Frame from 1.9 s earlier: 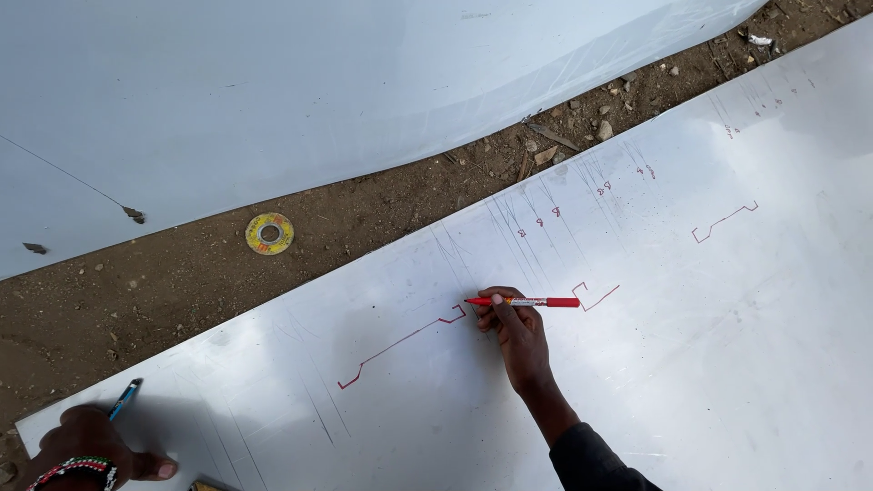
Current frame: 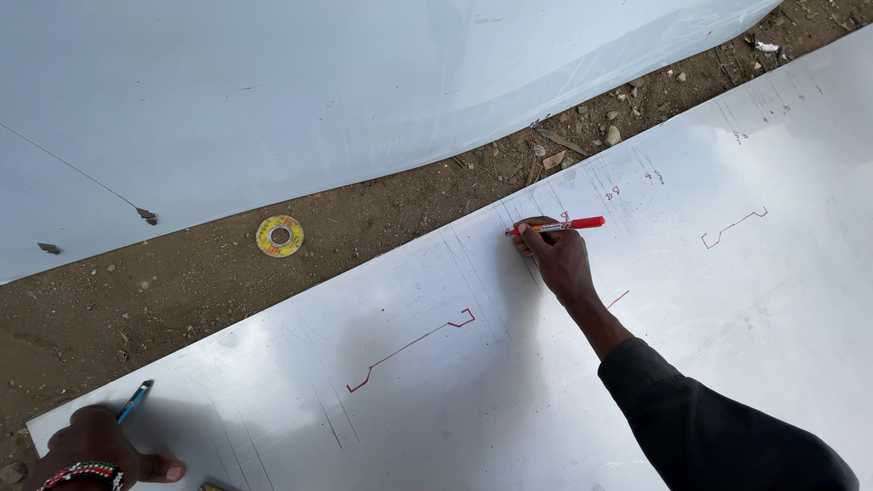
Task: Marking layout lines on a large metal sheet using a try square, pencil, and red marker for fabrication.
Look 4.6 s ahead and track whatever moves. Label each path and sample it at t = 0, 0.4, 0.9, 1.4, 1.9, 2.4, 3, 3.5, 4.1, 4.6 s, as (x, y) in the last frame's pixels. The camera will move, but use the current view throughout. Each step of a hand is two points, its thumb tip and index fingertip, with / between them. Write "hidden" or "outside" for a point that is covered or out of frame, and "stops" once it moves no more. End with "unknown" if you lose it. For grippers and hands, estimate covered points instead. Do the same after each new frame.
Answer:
red marker: (557, 226) (521, 246) (509, 253) (511, 250) (510, 249) (496, 248) (498, 255) (500, 255) (476, 277) (331, 321)
right hand: (524, 227)/(517, 231) (488, 244)/(478, 253) (476, 253)/(469, 257) (475, 254)/(471, 258) (479, 254)/(475, 267) (461, 248)/(457, 256) (467, 251)/(461, 259) (468, 257)/(461, 265) (438, 270)/(433, 278) (295, 315)/(293, 321)

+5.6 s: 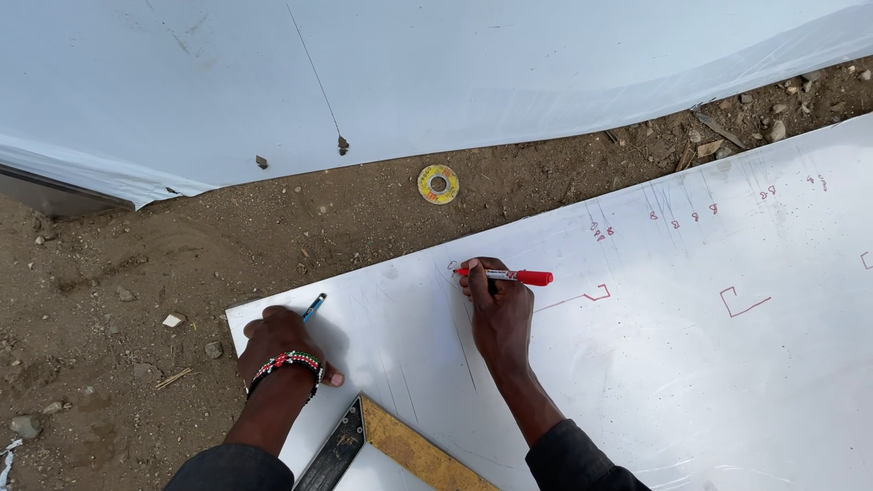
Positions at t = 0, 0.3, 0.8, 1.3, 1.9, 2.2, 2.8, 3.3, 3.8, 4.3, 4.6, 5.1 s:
red marker: (502, 274) (510, 279) (519, 279) (484, 259) (479, 255) (485, 259) (407, 279) (409, 275) (389, 281) (391, 276) (419, 276) (540, 366)
right hand: (477, 263)/(465, 270) (482, 264)/(467, 274) (491, 266)/(474, 273) (450, 271)/(442, 268) (450, 273)/(443, 274) (448, 275)/(441, 272) (381, 306)/(375, 302) (382, 300)/(378, 298) (360, 306)/(356, 304) (363, 304)/(359, 299) (383, 292)/(378, 287) (507, 336)/(498, 329)

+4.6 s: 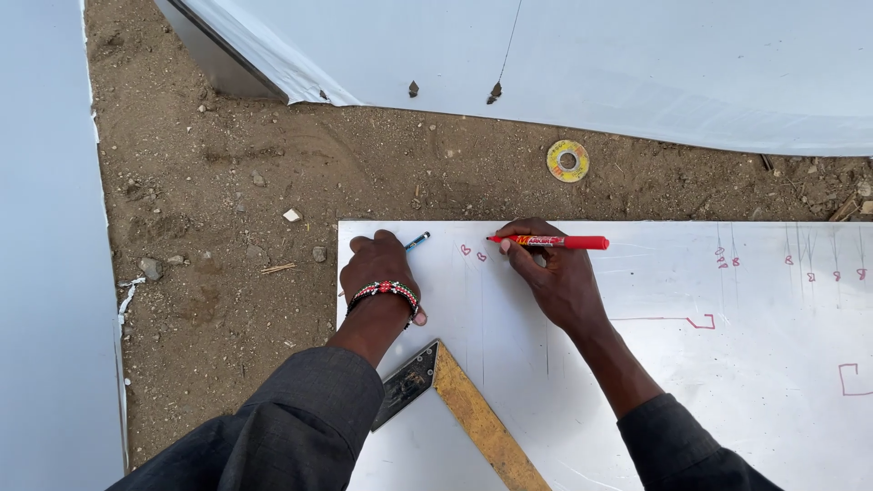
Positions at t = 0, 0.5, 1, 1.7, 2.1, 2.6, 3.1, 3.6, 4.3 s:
red marker: (547, 241) (646, 370) (777, 364) (660, 334) (652, 317) (628, 253) (630, 256) (651, 287) (743, 476)
left hand: (414, 311)/(385, 265) (423, 325)/(380, 259) (419, 325)/(378, 255) (418, 327)/(378, 256) (422, 327)/(381, 257) (425, 317)/(381, 262) (427, 318)/(381, 263) (424, 322)/(382, 261) (417, 327)/(379, 260)
right hand: (505, 247)/(499, 240) (616, 329)/(606, 320) (727, 324)/(722, 328) (623, 303)/(608, 303) (615, 292)/(606, 289) (593, 240)/(584, 241) (597, 243)/(585, 244) (616, 266)/(597, 265) (729, 470)/(732, 441)

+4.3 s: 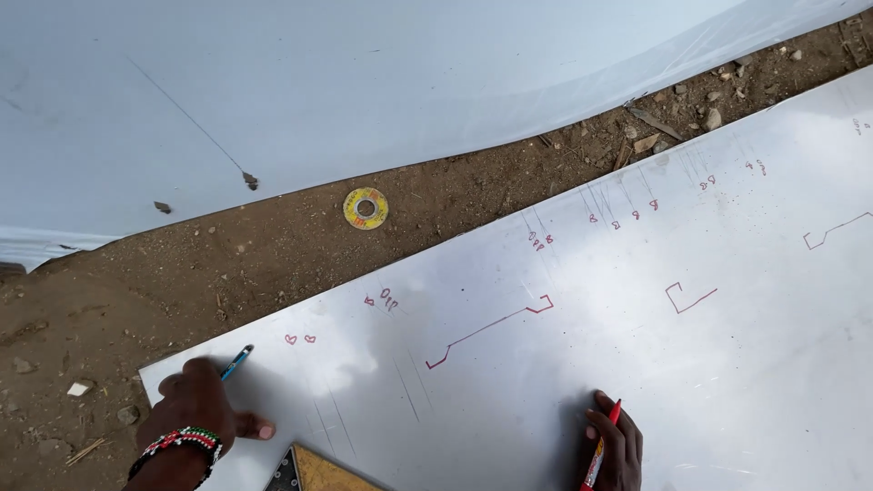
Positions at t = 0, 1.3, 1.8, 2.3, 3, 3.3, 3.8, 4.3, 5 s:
red marker: (600, 447) (647, 433) outside outside outside outside outside outside outside
blue pencil: (235, 364) (748, 445) outside outside outside outside outside outside outside
left hand: (273, 436)/(211, 383) (733, 434)/(735, 406) outside outside outside outside outside outside outside
right hand: (588, 447)/(586, 416) outside outside outside outside outside outside outside outside

